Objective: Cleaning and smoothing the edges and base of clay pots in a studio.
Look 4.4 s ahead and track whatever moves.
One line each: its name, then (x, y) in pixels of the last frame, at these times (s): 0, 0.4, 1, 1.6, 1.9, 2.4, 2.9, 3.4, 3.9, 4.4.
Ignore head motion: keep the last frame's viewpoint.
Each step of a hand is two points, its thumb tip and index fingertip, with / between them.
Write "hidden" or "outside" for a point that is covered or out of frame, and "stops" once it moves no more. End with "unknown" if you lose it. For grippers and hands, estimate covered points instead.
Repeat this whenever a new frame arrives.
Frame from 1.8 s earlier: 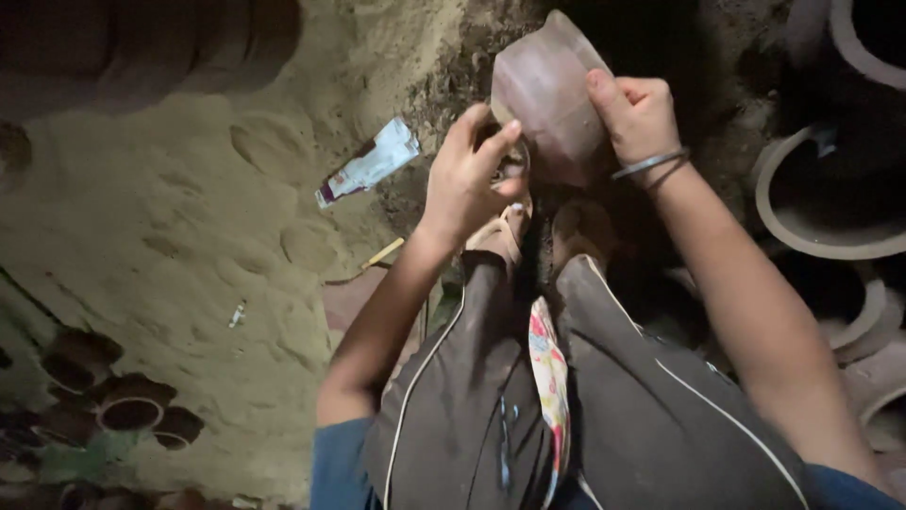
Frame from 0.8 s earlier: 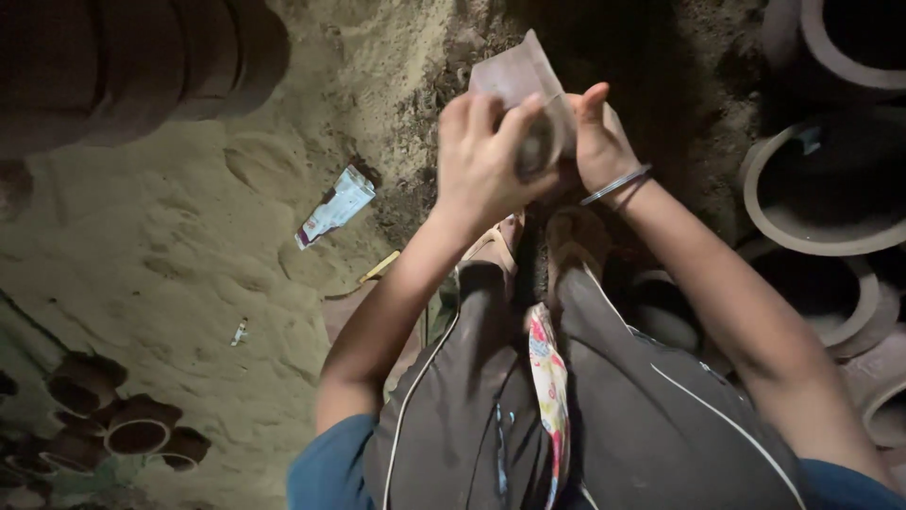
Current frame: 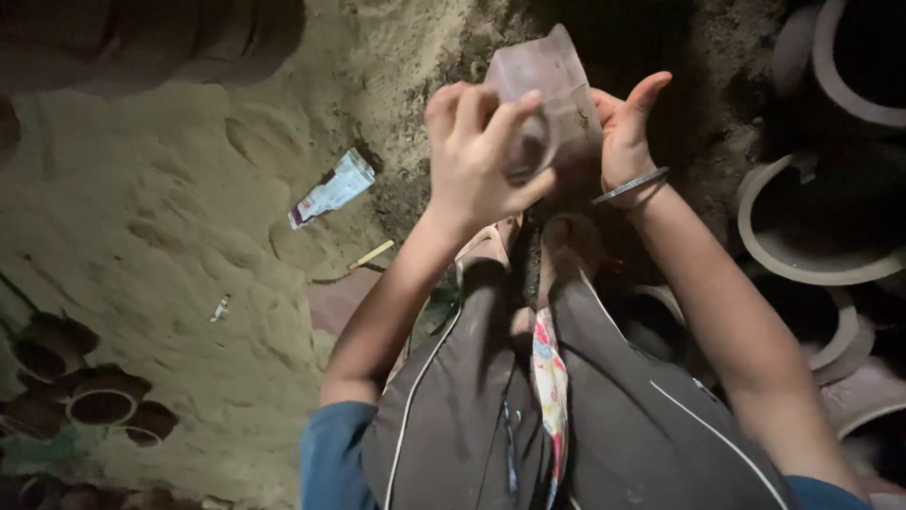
clay pot: (549, 102) (547, 118) (522, 111) (525, 86) (546, 115) (544, 112) (555, 115) (539, 155) (555, 121) (572, 138)
metal ring scraper: (527, 144) (511, 85) (473, 98) (564, 125) (450, 184) (453, 210) (459, 192) (465, 169) (474, 139) hidden
left hand: (552, 170)/(544, 99) (519, 98)/(495, 36) (481, 119)/(465, 52) (585, 149)/(582, 83) (488, 193)/(468, 144) (479, 200)/(460, 149) (554, 182)/(571, 143) (473, 98)/(482, 75) (498, 143)/(504, 95) (554, 97)/(560, 52)
right hand: (669, 81)/(550, 101) (611, 107)/(580, 138) (568, 122)/(567, 159) (615, 101)/(559, 122) (619, 93)/(615, 140) (604, 80)/(590, 120) (637, 67)/(576, 84) (588, 134)/(569, 154) (606, 123)/(566, 118) (602, 107)/(572, 114)

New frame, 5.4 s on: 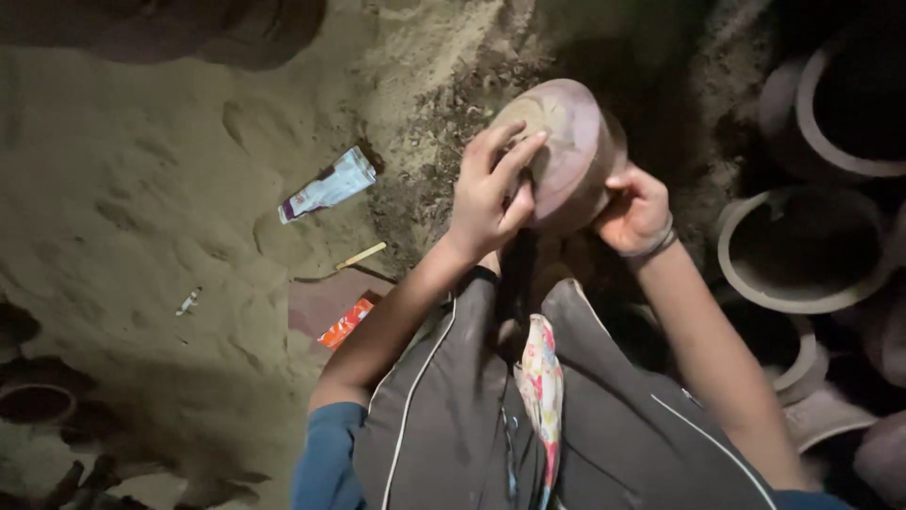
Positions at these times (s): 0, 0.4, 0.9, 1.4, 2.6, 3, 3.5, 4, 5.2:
clay pot: (559, 153) (570, 188) (539, 175) (565, 170) (576, 159) (567, 183) outside (815, 342) hidden
clay pot: hidden outside outside outside outside outside outside hidden (98, 130)
left hand: (525, 186)/(544, 138) (569, 137)/(582, 100) (565, 163)/(582, 123) (514, 190)/(532, 164) (525, 174)/(531, 150) (525, 114)/(547, 78) (279, 260)/(268, 221) (153, 455)/(120, 426) outside
right hand: (616, 164)/(578, 142) (599, 136)/(572, 143) (608, 130)/(575, 134) (633, 110)/(575, 111) (633, 115)/(571, 115) (581, 137)/(552, 135) (597, 377)/(665, 338) (765, 352)/(735, 333) (754, 309)/(768, 299)

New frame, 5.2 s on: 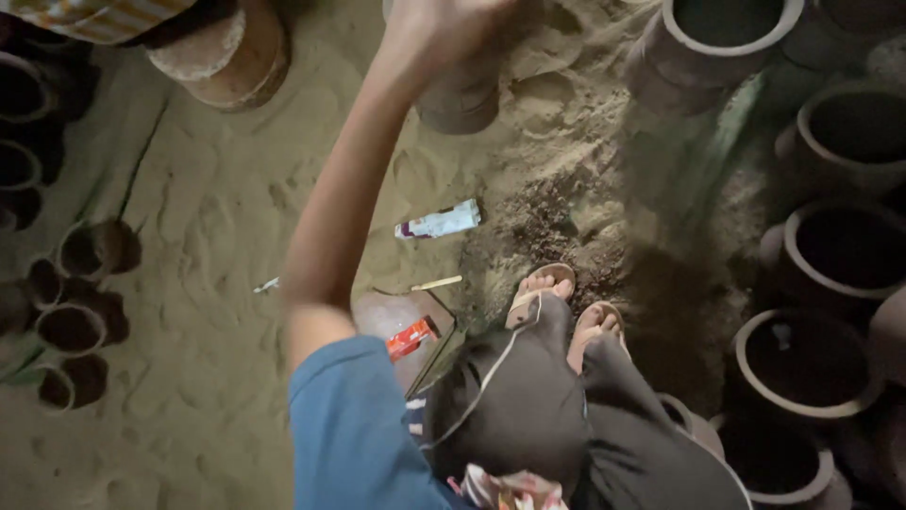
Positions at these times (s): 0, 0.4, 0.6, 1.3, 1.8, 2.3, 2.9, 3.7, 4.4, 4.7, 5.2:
clay pot: (474, 42) (654, 201) (627, 228) (605, 248) (604, 258) (611, 248) (581, 250) (618, 246) (629, 232) (636, 243) (636, 237)
metal ring scraper: hidden hidden hidden hidden hidden hidden hidden (646, 215) (668, 241) (577, 239) (559, 254)
left hand: outside (646, 248)/(640, 230) (610, 272)/(602, 256) (623, 194)/(637, 186) (664, 227)/(663, 217) (592, 204)/(604, 192) (668, 271)/(656, 266) (645, 223)/(656, 175) (668, 255)/(690, 218) (590, 262)/(587, 229) (561, 261)/(574, 231)
right hand: (776, 455)/(790, 449) (669, 293)/(729, 245) (615, 274)/(616, 263) (566, 275)/(570, 277) (651, 299)/(650, 295) (576, 280)/(580, 283) (568, 298)/(576, 294) (669, 255)/(653, 290) (677, 249)/(655, 285) (675, 246)/(657, 272) (677, 231)/(658, 257)

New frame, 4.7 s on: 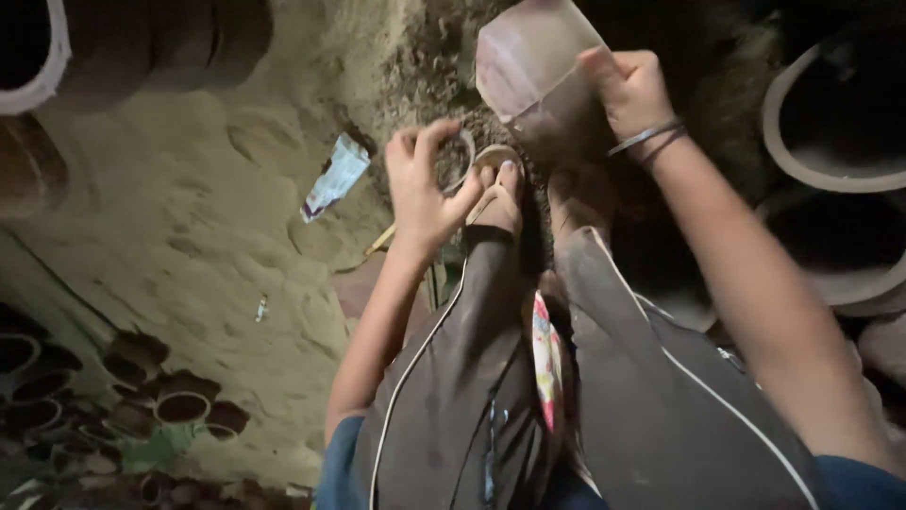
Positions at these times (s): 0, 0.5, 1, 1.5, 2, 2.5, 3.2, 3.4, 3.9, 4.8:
clay pot: (545, 74) (536, 72) (493, 107) (532, 77) (523, 55) (528, 77) (561, 73) (576, 57) (548, 82) (554, 95)
metal ring scraper: (449, 159) (455, 162) (487, 142) (537, 111) (555, 86) (451, 146) (498, 144) hidden hidden hidden
left hand: (483, 178)/(454, 135) (464, 164)/(453, 123) (404, 28)/(450, 32) (551, 125)/(528, 49) (582, 102)/(571, 37) (479, 163)/(449, 105) (518, 149)/(489, 105) (559, 135)/(572, 101) (510, 18)/outside (486, 14)/outside
right hand: (594, 57)/(593, 95) (584, 39)/(581, 82) (553, 167)/(556, 150) (606, 67)/(585, 98) (592, 48)/(570, 98) (565, 55)/(578, 96) outside/(573, 27) outside/(586, 24) (597, 10)/(570, 38) (597, 57)/(587, 92)

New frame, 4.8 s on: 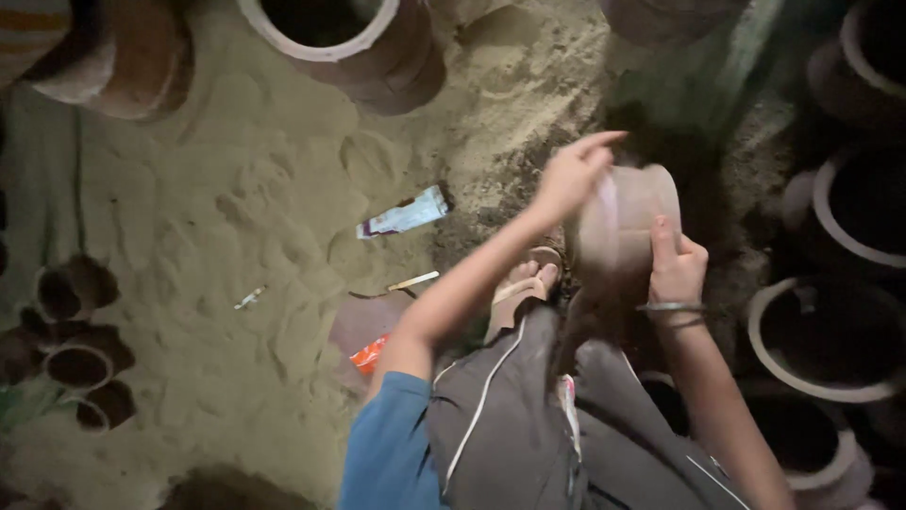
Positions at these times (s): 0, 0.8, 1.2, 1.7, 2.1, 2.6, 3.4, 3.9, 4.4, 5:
clay pot: (623, 229) (615, 214) (618, 247) (610, 229) (631, 234) (629, 225) (614, 253) (695, 370) (690, 323) (708, 320)
clay pot: (323, 25) (323, 25) (323, 25) (323, 25) (323, 25) (323, 25) (323, 25) (323, 25) (323, 25) (372, 27)
metal ring scraper: hidden hidden hidden hidden hidden (615, 150) (593, 194) (581, 218) (500, 133) (302, 90)
left hand: (603, 157)/(620, 138) (614, 252)/(642, 229) (653, 192)/(666, 164) (589, 167)/(601, 140) (619, 163)/(639, 113) (607, 161)/(631, 115) (597, 187)/(617, 158) (588, 236)/(572, 152) (525, 140)/(475, 73) (376, 55)/(382, 63)
right hand: (666, 218)/(646, 239) (693, 207)/(639, 199) (680, 202)/(636, 209) (666, 212)/(623, 214) (663, 276)/(649, 293) (649, 248)/(632, 255) (637, 263)/(625, 258) (660, 430)/(657, 416) (668, 375)/(670, 376) (641, 349)/(665, 341)

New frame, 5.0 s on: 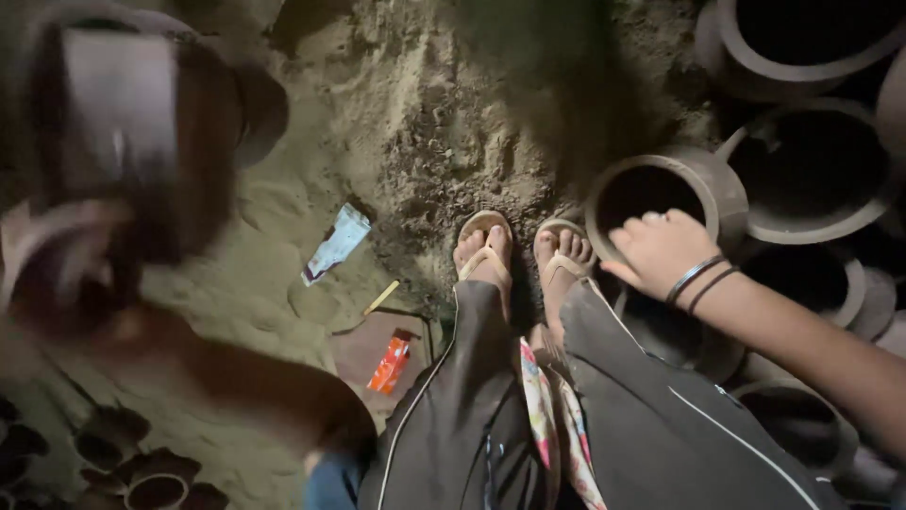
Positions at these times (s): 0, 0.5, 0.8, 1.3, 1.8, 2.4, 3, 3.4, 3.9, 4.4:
clay pot: (125, 135) (488, 146) (495, 148) (488, 153) (494, 146) (486, 147) (491, 152) (469, 210) (493, 147) (490, 145)
metal ring scraper: (64, 269) (488, 227) hidden hidden hidden hidden hidden hidden (520, 175) (520, 177)
left hand: (113, 189)/(152, 173) (512, 250)/(495, 220) (438, 191)/(421, 161) (569, 151)/(561, 141) (437, 172)/(432, 149) (574, 148)/(580, 130) (413, 151)/(413, 128) (402, 169)/(421, 140) (537, 192)/(514, 139) (535, 187)/(529, 142)
right hand: (611, 274)/(632, 253) (523, 201)/(521, 192) (469, 217)/(474, 209) (472, 204)/(474, 201) (495, 236)/(487, 207) (485, 218)/(491, 215) (495, 209)/(506, 212) (524, 228)/(530, 239) (580, 117)/(506, 151) (563, 115)/(521, 148)

